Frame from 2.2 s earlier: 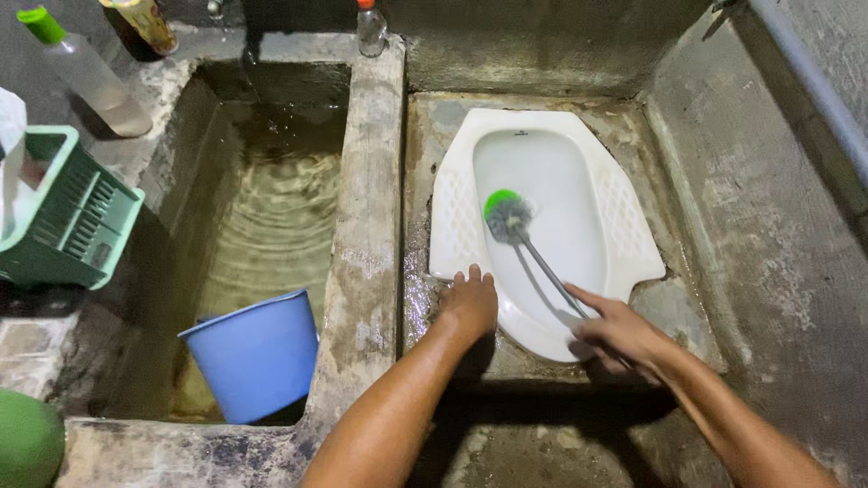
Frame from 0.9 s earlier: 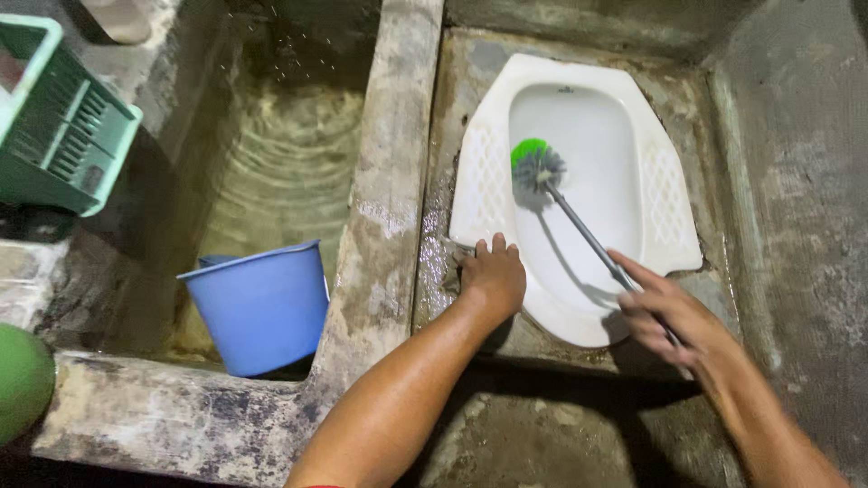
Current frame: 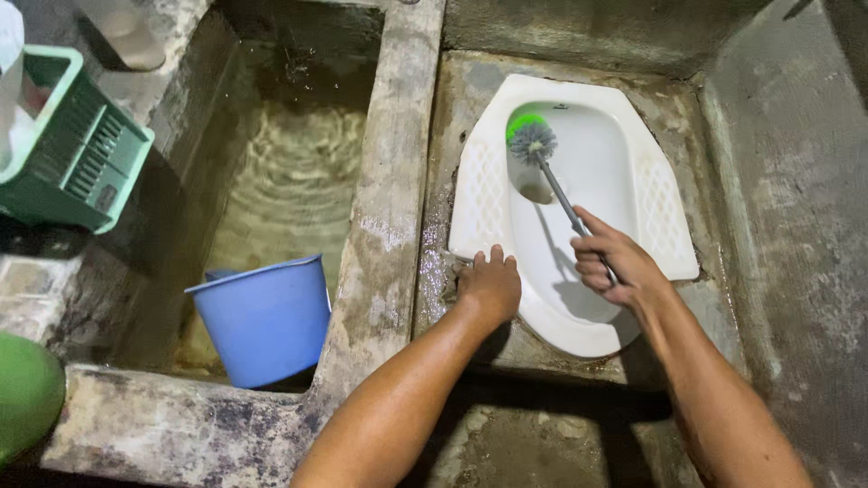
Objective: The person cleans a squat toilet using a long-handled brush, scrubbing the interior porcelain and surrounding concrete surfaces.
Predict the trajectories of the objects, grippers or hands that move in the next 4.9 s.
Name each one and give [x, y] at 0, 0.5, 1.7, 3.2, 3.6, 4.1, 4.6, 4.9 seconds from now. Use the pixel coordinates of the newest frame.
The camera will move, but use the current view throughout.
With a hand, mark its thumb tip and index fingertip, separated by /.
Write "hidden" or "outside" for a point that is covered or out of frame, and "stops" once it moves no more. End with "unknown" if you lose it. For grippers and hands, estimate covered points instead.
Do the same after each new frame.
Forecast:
long-handled grey toilet brush with green-tipped bristles: [559, 195] [590, 289] [567, 253] [650, 310] [626, 280] [651, 259] [651, 259] [637, 227]
left hand: [506, 291]/[504, 256] [506, 281]/[503, 253] [488, 290]/[493, 251] [477, 287]/[490, 247] [486, 288]/[493, 246] stops
right hand: [579, 245]/[576, 213] [654, 382]/[640, 333] [595, 323]/[588, 278] [656, 371]/[644, 346] [643, 310]/[627, 319] [684, 259]/[649, 283] [675, 268]/[646, 284] [637, 238]/[623, 268]

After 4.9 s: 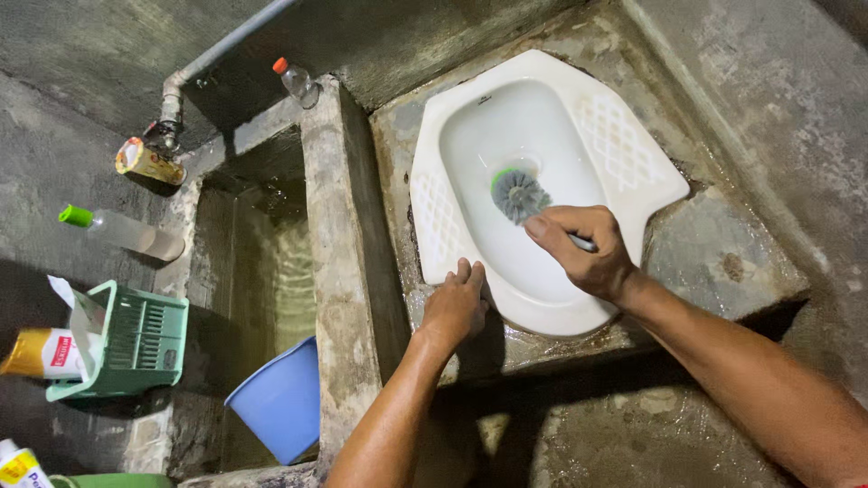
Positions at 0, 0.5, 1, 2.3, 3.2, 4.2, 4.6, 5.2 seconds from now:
long-handled grey toilet brush with green-tipped bristles: [536, 211] [538, 214] [548, 257] [532, 216] [558, 270] [542, 222] [556, 254] [558, 255]
right hand: [536, 224]/[550, 254] [545, 225]/[555, 256] [544, 286]/[554, 296] [548, 225]/[558, 258] [571, 284]/[568, 280] [540, 234]/[556, 264] [549, 283]/[577, 311] [537, 288]/[561, 318]

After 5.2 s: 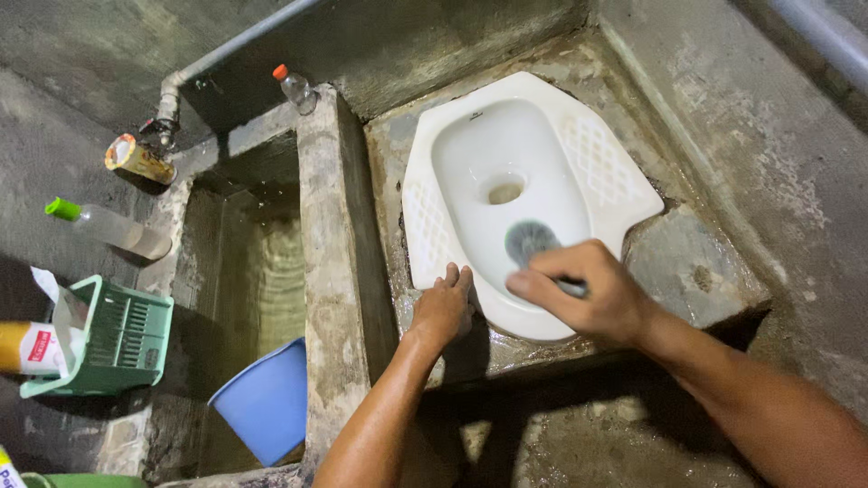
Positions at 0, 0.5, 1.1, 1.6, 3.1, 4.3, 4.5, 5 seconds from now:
long-handled grey toilet brush with green-tipped bristles: [542, 255] [553, 274] [532, 317] [533, 296] [519, 299] [522, 297] [518, 288] [506, 308]
left hand: [459, 309]/[463, 266] [460, 310]/[465, 271] [469, 307]/[467, 283] [513, 345]/[541, 358] [474, 386]/[478, 348] [467, 382]/[474, 342] [471, 364]/[472, 328] [435, 392]/[449, 349]
right hand: [523, 284]/[544, 313] [530, 318]/[577, 336] [485, 432]/[537, 418] [480, 433]/[472, 351] [636, 255]/[640, 219] [641, 258]/[647, 222] [637, 257]/[642, 223] [644, 259]/[649, 224]

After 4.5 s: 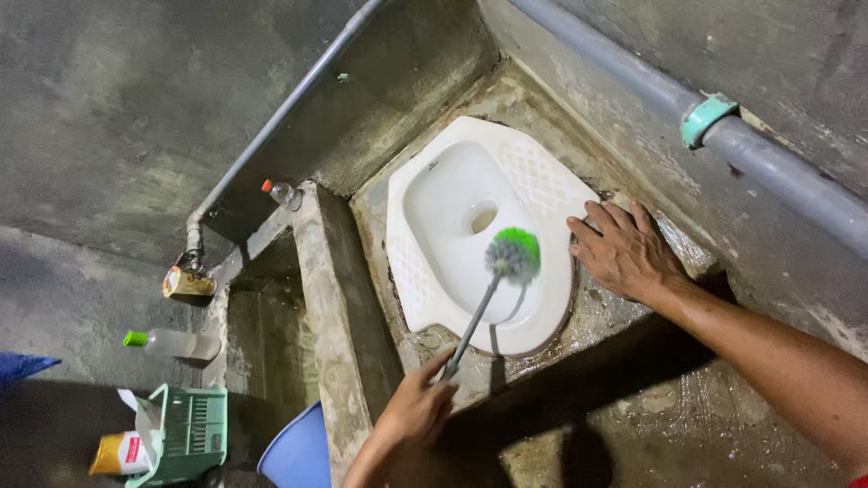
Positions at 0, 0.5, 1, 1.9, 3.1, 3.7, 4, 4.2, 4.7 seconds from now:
long-handled grey toilet brush with green-tipped bristles: [483, 305] [477, 325] [484, 281] [471, 317] [484, 258] [478, 257] [477, 294] [480, 274] [475, 278]
left hand: [454, 381]/[456, 350] [428, 413]/[438, 373] [466, 359]/[465, 324] [427, 399]/[435, 362] [475, 335]/[468, 303] [477, 323]/[472, 292] [442, 369]/[451, 333] [456, 347]/[461, 314] [447, 350]/[454, 318]

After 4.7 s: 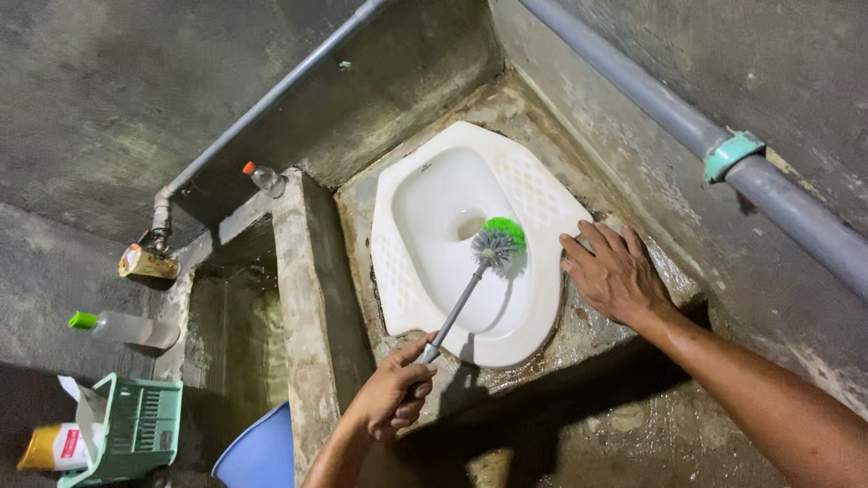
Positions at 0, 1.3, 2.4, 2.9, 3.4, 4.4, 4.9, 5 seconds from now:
long-handled grey toilet brush with green-tipped bristles: [468, 291] [459, 243] [462, 235] [461, 221] [463, 284] [459, 222] [462, 295] [461, 284]
left hand: [434, 365]/[443, 331] [443, 304]/[444, 275] [458, 298]/[451, 267] [466, 271]/[456, 245] [422, 363]/[431, 328] [464, 269]/[455, 244] [413, 371]/[424, 336] [422, 358]/[431, 323]

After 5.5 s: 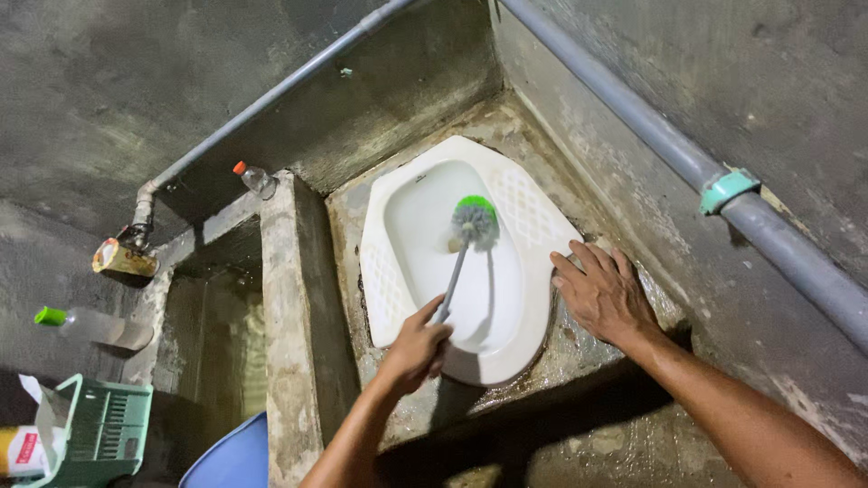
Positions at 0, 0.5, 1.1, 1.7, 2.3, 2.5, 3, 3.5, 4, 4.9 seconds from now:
long-handled grey toilet brush with green-tipped bristles: [457, 267] [459, 236] [455, 309] [453, 300] [461, 275] [449, 313] [457, 297] [458, 298] [457, 317] [452, 310]
left hand: [447, 330]/[445, 296] [461, 287]/[455, 260] [401, 385]/[416, 347] [414, 370]/[422, 332] [447, 342]/[443, 308] [399, 390]/[414, 349] [432, 369]/[440, 329] [451, 363]/[459, 325] [438, 383]/[452, 344] [432, 374]/[440, 332]
right hand: [561, 284]/[559, 255] [561, 285]/[561, 256] [562, 286]/[562, 256] [563, 286]/[561, 256] [563, 285]/[561, 254] [559, 289]/[557, 257] [569, 283]/[565, 253] [576, 281]/[568, 252] [581, 273]/[574, 247] [575, 269]/[570, 243]

